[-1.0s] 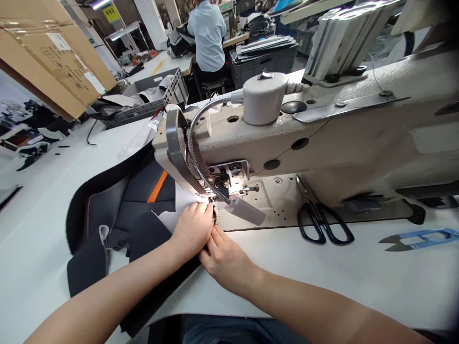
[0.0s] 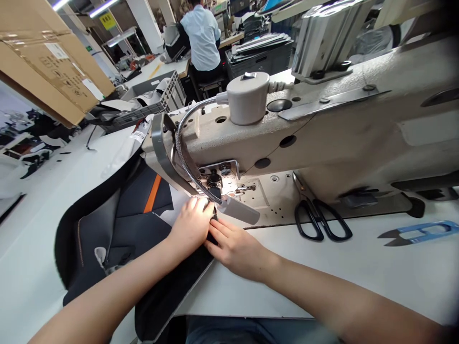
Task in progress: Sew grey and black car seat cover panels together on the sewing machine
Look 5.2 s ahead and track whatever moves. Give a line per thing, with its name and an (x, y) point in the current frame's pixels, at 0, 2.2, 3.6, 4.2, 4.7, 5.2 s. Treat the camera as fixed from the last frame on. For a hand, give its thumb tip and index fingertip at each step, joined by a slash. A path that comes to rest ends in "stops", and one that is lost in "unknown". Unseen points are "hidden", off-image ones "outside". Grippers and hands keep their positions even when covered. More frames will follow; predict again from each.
black and grey car seat cover with orange stripe: (133, 225) (115, 273) (127, 247) (130, 238) (137, 216) (138, 210)
left hand: (203, 214)/(207, 211) (141, 340)/(136, 298) (191, 258)/(205, 245) (193, 246)/(211, 234) (196, 219)/(211, 210) (198, 227)/(206, 227)

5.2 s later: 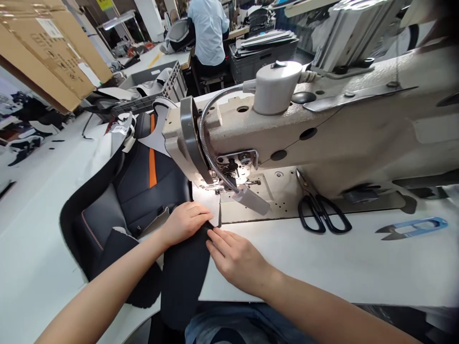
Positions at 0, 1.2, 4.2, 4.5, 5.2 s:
black and grey car seat cover with orange stripe: (146, 199) (142, 188) (80, 322) (108, 297) (123, 254)
left hand: (205, 218)/(212, 219) (209, 189)/(209, 189) unknown
right hand: (214, 250)/(208, 242) (210, 251)/(200, 237) (177, 221)/(175, 216) (195, 214)/(194, 212) (204, 224)/(199, 222)

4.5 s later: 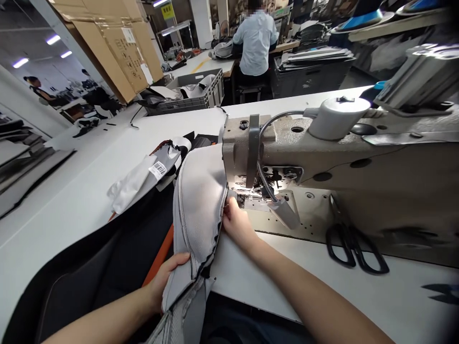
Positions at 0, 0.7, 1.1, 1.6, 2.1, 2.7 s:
black and grey car seat cover with orange stripe: (143, 258) (154, 228) (154, 245) (168, 230) stops
left hand: (190, 253)/(198, 271) (197, 230)/(203, 229) (212, 221)/(222, 214) (232, 205)/(235, 206) (235, 206)/(238, 206) (233, 209)/(236, 210)
right hand: (221, 212)/(220, 209) (225, 223)/(220, 219) (225, 240)/(217, 227) (245, 221)/(237, 213) (250, 222)/(239, 213) (252, 226)/(237, 214)

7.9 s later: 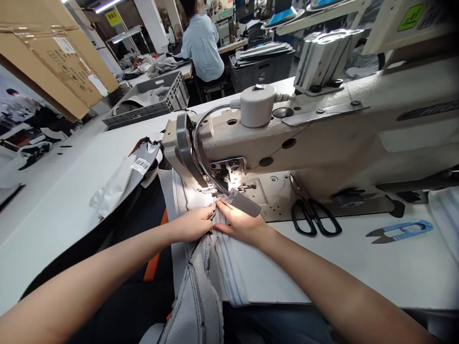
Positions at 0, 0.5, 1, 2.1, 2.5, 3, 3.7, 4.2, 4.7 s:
black and grey car seat cover with orange stripe: (143, 260) (140, 257) (143, 252) (144, 240) (145, 245) (145, 223) (132, 235) (132, 242) (136, 240)
white fabric strip with blue stripes: (229, 263) (230, 262) (233, 260) (239, 258) (240, 263) (234, 256) (225, 264) (255, 275) (246, 258)
left hand: (212, 224)/(225, 212) (211, 224)/(222, 212) (210, 225)/(223, 220) (200, 216)/(214, 213) (207, 219)/(210, 220) (202, 204)/(210, 206) (198, 248)/(201, 213) (209, 216)/(210, 208) (212, 216)/(213, 216)
right hand: (217, 220)/(218, 204) (221, 216)/(213, 204) (223, 209)/(214, 202) (221, 212)/(218, 207) (223, 214)/(217, 213) (224, 230)/(225, 238) (217, 239)/(214, 242) (219, 239)/(223, 246) (228, 212)/(225, 212)

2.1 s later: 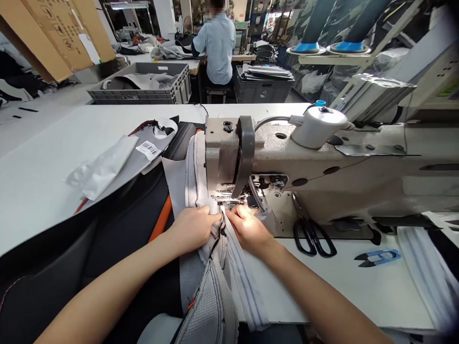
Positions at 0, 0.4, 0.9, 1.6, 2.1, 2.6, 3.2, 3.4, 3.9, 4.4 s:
black and grey car seat cover with orange stripe: (136, 244) (137, 250) (139, 223) (128, 238) (126, 247) (128, 243) (133, 238) (136, 233) (130, 239) (127, 218)
white fabric strip with blue stripes: (244, 272) (245, 278) (247, 273) (231, 279) (263, 293) (252, 273) (247, 280) (248, 276) (248, 287) (251, 289)
left hand: (206, 222)/(218, 220) (212, 226)/(213, 227) (207, 209)/(214, 212) (208, 261)/(209, 219) (219, 225)/(218, 215) (221, 225)/(219, 224) (222, 223)/(217, 224) (220, 214)/(216, 217) (201, 266)/(203, 221) unknown
right hand: (228, 220)/(223, 215) (229, 223)/(222, 220) (238, 243)/(235, 250) (223, 250)/(219, 253) (225, 250)/(228, 258) (236, 221)/(230, 221) (232, 220)/(221, 212) (234, 214)/(225, 210) (215, 260)/(196, 251) (219, 239)/(215, 237)

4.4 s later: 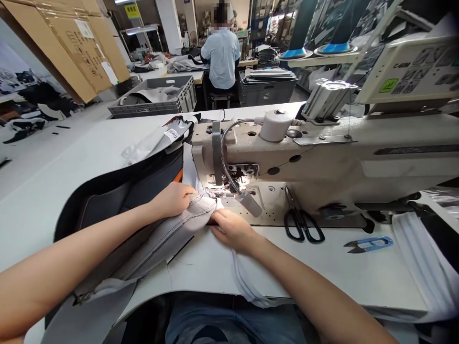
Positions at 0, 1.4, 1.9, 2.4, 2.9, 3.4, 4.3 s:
black and grey car seat cover with orange stripe: (140, 205) (148, 210) (147, 207) (147, 206) (146, 203) (147, 202) (146, 216)
white fabric strip with blue stripes: (242, 268) (236, 258) (237, 259) (240, 256) (235, 257) (239, 259) (235, 263)
right hand: (215, 226)/(212, 224) (223, 215)/(217, 212) (224, 212)/(217, 202) (229, 208)/(220, 204) (229, 208)/(217, 202) (212, 226)/(211, 218) (223, 210)/(230, 216)

